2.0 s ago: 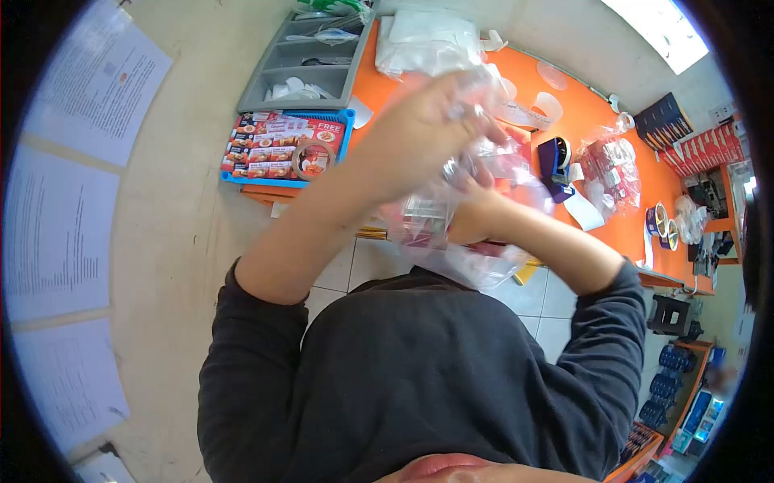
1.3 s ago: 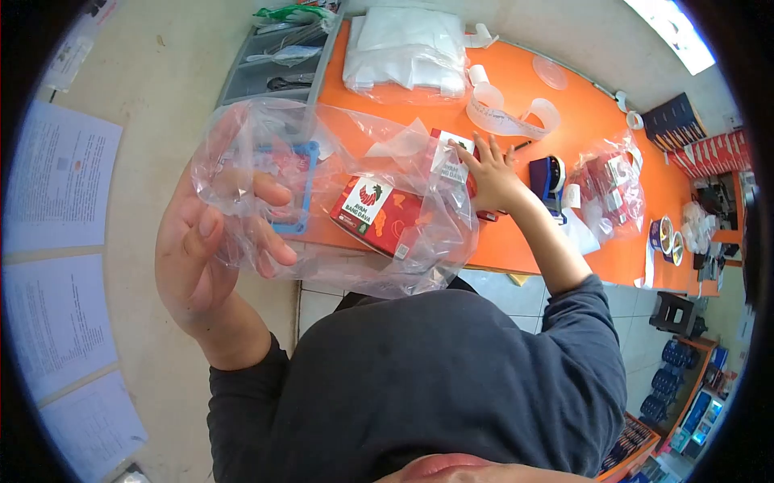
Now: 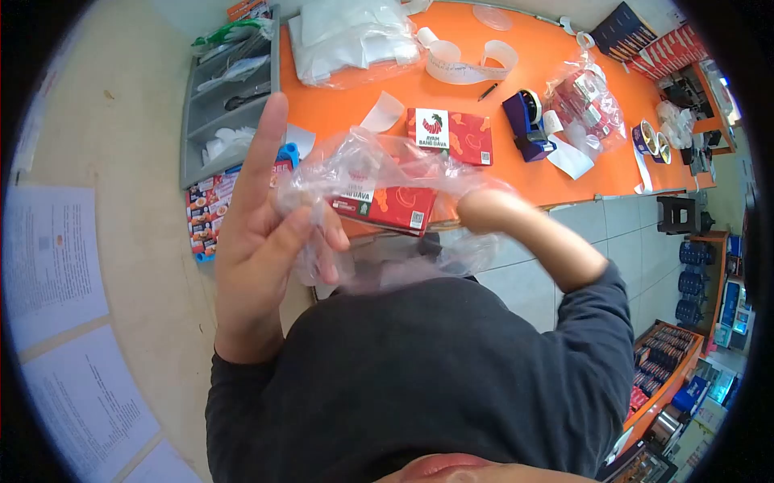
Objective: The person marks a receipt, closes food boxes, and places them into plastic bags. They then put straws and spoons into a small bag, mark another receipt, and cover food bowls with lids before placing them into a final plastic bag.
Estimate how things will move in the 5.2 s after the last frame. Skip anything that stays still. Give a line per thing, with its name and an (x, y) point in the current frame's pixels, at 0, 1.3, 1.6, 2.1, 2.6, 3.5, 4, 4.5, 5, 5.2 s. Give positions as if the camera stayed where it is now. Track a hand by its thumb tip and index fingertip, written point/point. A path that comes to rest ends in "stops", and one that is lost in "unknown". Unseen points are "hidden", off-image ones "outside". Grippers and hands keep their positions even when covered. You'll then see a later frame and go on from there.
red food box: (450, 135) (379, 193) (376, 171) (411, 118) (400, 144) (339, 116) stops
red food box: (385, 205) (385, 205) (385, 205) (421, 169) (412, 180) (351, 143) stops
large clear plastic bag: (387, 205) (248, 184) (351, 199) (417, 108) (408, 132) (351, 76) stops
small clear plastic bag: hidden hidden hidden hidden hidden hidden (213, 140) (181, 190) (183, 206) (173, 194)
small clear plastic bag: hidden hidden hidden hidden hidden hidden hidden (241, 148) (227, 137) (221, 99)
left hand: (309, 207)/(270, 110) (200, 232)/(139, 149) (233, 220)/(156, 116) unknown
right hand: (474, 225)/(474, 219) (456, 219)/(331, 144) (372, 199)/(338, 149) (609, 89)/(622, 79) (446, 137)/(439, 126) (541, 46)/outside (225, 140)/(221, 133) (221, 146)/(222, 140) (182, 141)/(184, 132) (163, 172)/(161, 170)

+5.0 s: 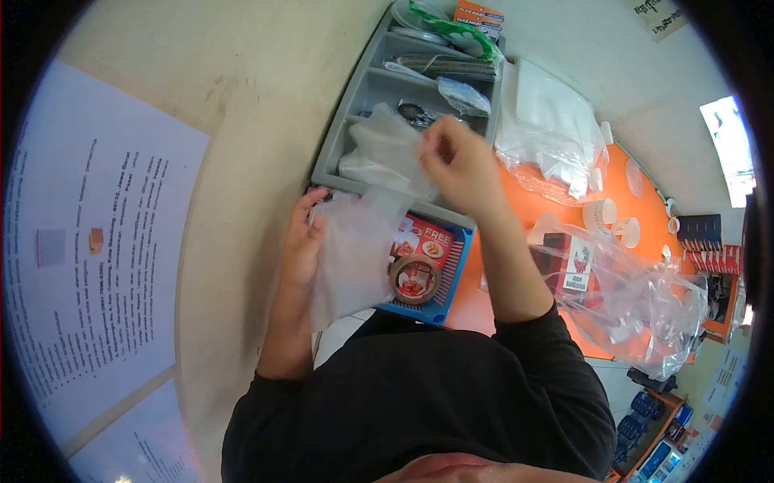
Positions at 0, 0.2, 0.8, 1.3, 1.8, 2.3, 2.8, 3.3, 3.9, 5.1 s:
large clear plastic bag: (611, 290) (611, 290) (611, 290) (611, 290) (611, 290) (611, 290) (611, 290) (611, 290) (611, 290) (617, 398)
small clear plastic bag: (353, 251) (354, 234) (349, 228) (390, 317) (416, 371) (420, 375) (414, 372) (426, 350) (683, 356) (554, 326)
small clear plastic bag: (393, 151) (414, 103) (414, 103) (414, 103) (414, 103) (414, 103) (414, 103) (414, 103) hidden hidden
pack of black straws: (447, 66) (447, 66) (456, 13) (429, 203) (465, 268) (458, 280) (455, 292) (453, 265) hidden (460, 87)
few black straws: hidden hidden hidden hidden hidden (523, 270) (509, 287) (696, 342) (719, 353) hidden
left hand: (334, 217)/(336, 199) (340, 192)/(344, 183) (327, 177)/(328, 150) (430, 268)/(433, 232) (462, 336)/(475, 304) (453, 349)/(475, 323) (456, 364)/(482, 322) (470, 318)/(482, 279) unknown
right hand: (408, 169)/(417, 158) (372, 206)/(368, 198) (504, 42)/(508, 37) (534, 228)/(524, 208) (541, 271)/(544, 266) (521, 291)/(528, 285) (525, 321)/(514, 302) unknown

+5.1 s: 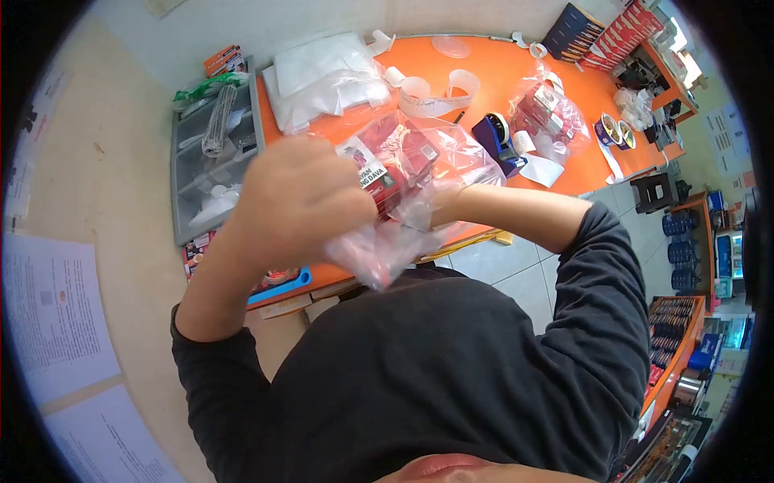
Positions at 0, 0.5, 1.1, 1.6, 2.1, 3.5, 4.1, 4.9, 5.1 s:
red food box: (387, 159) (390, 158) (440, 146) (425, 163) (439, 164) (311, 184) (311, 191) (387, 150) (372, 170)
large clear plastic bag: (399, 199) (411, 177) (458, 157) (418, 223) (440, 190) (328, 190) (338, 183) (386, 180) (383, 193)
white plastic spoon: hidden hidden hidden hidden hidden hidden (235, 188) (408, 154) hidden
left hand: (353, 224)/(343, 209) (358, 196)/(351, 172) (305, 269)/(293, 200) (419, 197)/(421, 174) (442, 168)/(441, 159) (378, 179)/(376, 163) (383, 187)/(376, 162) (396, 164)/(395, 158) (396, 190)/(388, 178)
right hand: (415, 223)/(404, 213) (483, 127)/(481, 116) (583, 164)/(572, 113) (433, 219)/(407, 200) (399, 124)/(389, 128) (250, 201)/(252, 198) (250, 178)/(243, 178) (413, 155)/(404, 148) (398, 171)/(382, 142)

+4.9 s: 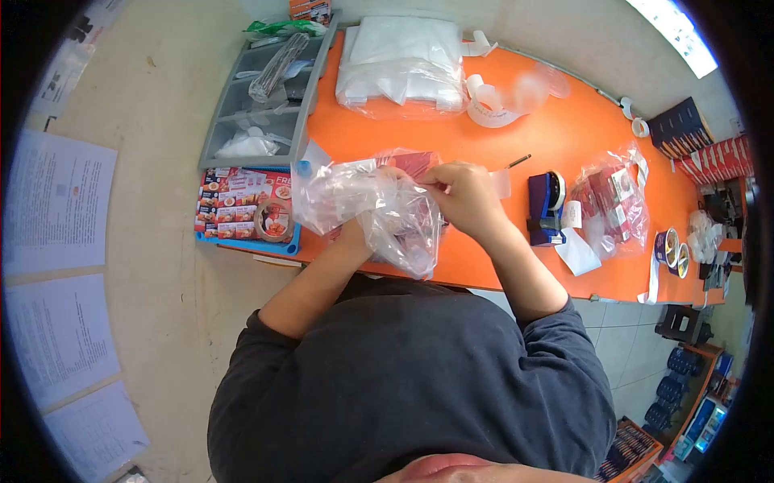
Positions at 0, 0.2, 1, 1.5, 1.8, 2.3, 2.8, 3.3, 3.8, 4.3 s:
red food box: (399, 175) (386, 183) (376, 194) (373, 194) (372, 195) (383, 199) (388, 192) (400, 143) (471, 159) (471, 159)
red food box: hidden hidden hidden hidden hidden hidden hidden (396, 179) (422, 179) (450, 179)
large clear plastic bag: (381, 208) (383, 213) (387, 207) (384, 205) (383, 208) (383, 204) (365, 187) (388, 133) (457, 163) (457, 163)
long curled receipt: (505, 103) (505, 103) (505, 103) (505, 103) (505, 103) (505, 103) (499, 98) (379, 237) (479, 276) (479, 276)
left hand: (401, 194)/(407, 185) (410, 210)/(410, 193) (374, 216)/(377, 207) (376, 215)/(377, 211) (374, 215)/(375, 212) (378, 252)/(376, 242) (337, 191)/(339, 176) (364, 127)/(366, 119) (526, 243)/(538, 222) (559, 251)/(541, 242)
right hand: (428, 191)/(423, 179) (398, 204)/(393, 167) (392, 218)/(392, 205) (389, 219)/(392, 203) (388, 221)/(391, 204) (389, 229)/(384, 192) (477, 140)/(478, 128) (385, 278)/(380, 270) (613, 271)/(630, 261) (628, 212)/(629, 203)

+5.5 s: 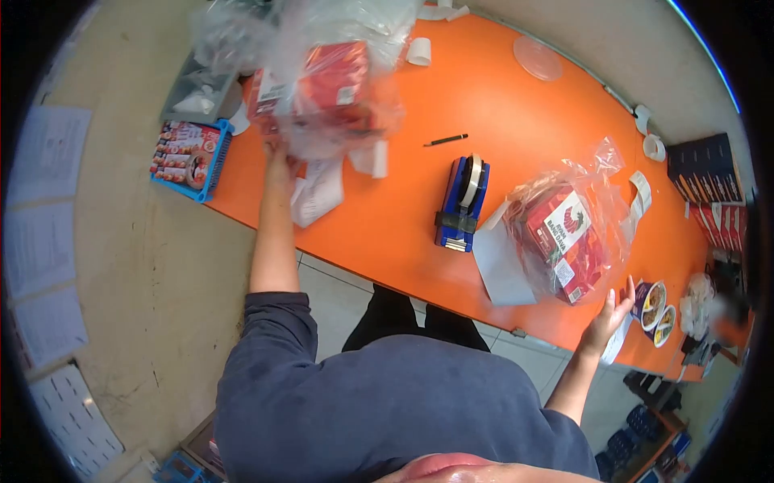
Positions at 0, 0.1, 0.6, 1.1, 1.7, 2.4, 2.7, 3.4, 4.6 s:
red food box: (312, 78) (351, 67) (367, 53) stops
red food box: (321, 118) (352, 108) (413, 93) stops
large clear plastic bag: (312, 87) (348, 75) (352, 67) stops
tied plastic bag of red boxes: (566, 235) (566, 235) (566, 235) (656, 294) (235, 168) (241, 114) (258, 134) stops
long curled receipt: (318, 191) (318, 191) (318, 191) (318, 191) (282, 157) (248, 167) (259, 213) stops
white paper receipt: (499, 263) (499, 263) (505, 279) (458, 280) (390, 187) stops
blue tape dispenser: (462, 203) (462, 203) (462, 203) (462, 203) (462, 203) (462, 203) (411, 151) (437, 195) (437, 195)
black pen: (446, 140) (446, 140) hidden hidden hidden hidden hidden hidden (537, 249)
bowl of beef and egg: (651, 305) (651, 305) (651, 305) (651, 305) (651, 305) (651, 305) (651, 305) (592, 236) (598, 232)
bowl of meat, egg and greens: (664, 326) (664, 326) (664, 326) (664, 326) (664, 326) (664, 326) (664, 326) (619, 257) (635, 252)
left hand: (279, 138)/(272, 135) (322, 128)/(304, 124) (504, 299)/(518, 272) (407, 307)/(410, 290) (268, 200)/(267, 187) (245, 168)/(243, 159) (400, 197)/(404, 188) (577, 228)/(571, 222) (553, 273)/(549, 264)
right hand: (609, 290)/(627, 277) (604, 282)/(628, 267) (596, 175)/(610, 166) (721, 266)/(718, 256) unknown

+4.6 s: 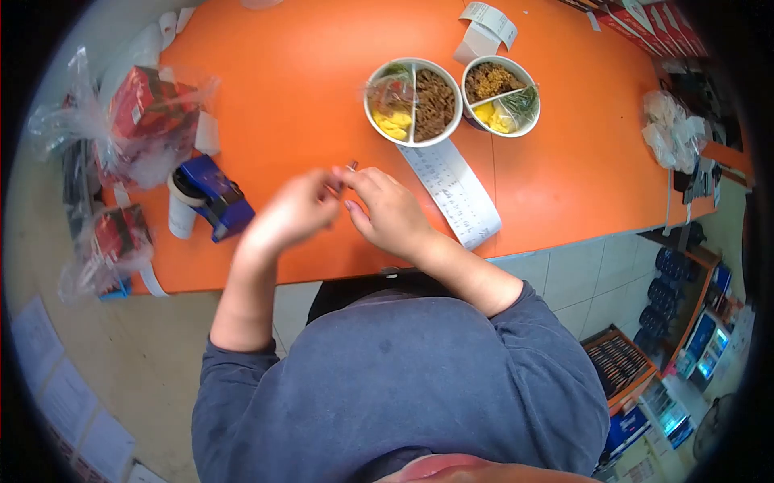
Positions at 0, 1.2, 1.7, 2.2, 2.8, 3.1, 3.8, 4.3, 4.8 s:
long printed receipt: (453, 191) (447, 195) (449, 198) (450, 197) (452, 199) (453, 199) (451, 200) (554, 172) (555, 132)
black pen: (348, 171) (447, 161) (465, 183) (467, 207) (472, 227) (506, 173) (455, 198) (550, 174) hidden
left hand: (334, 202)/(334, 192) (461, 253)/(454, 237) (461, 254)/(452, 237) (460, 252)/(440, 208) unknown
right hand: (357, 204)/(343, 175) (444, 161)/(450, 161) (462, 183)/(467, 182) (469, 214)/(474, 211) (476, 228)/(481, 226) (514, 176)/(514, 174) (459, 192)/(467, 196) (544, 197)/(545, 183) (520, 139)/(533, 119)

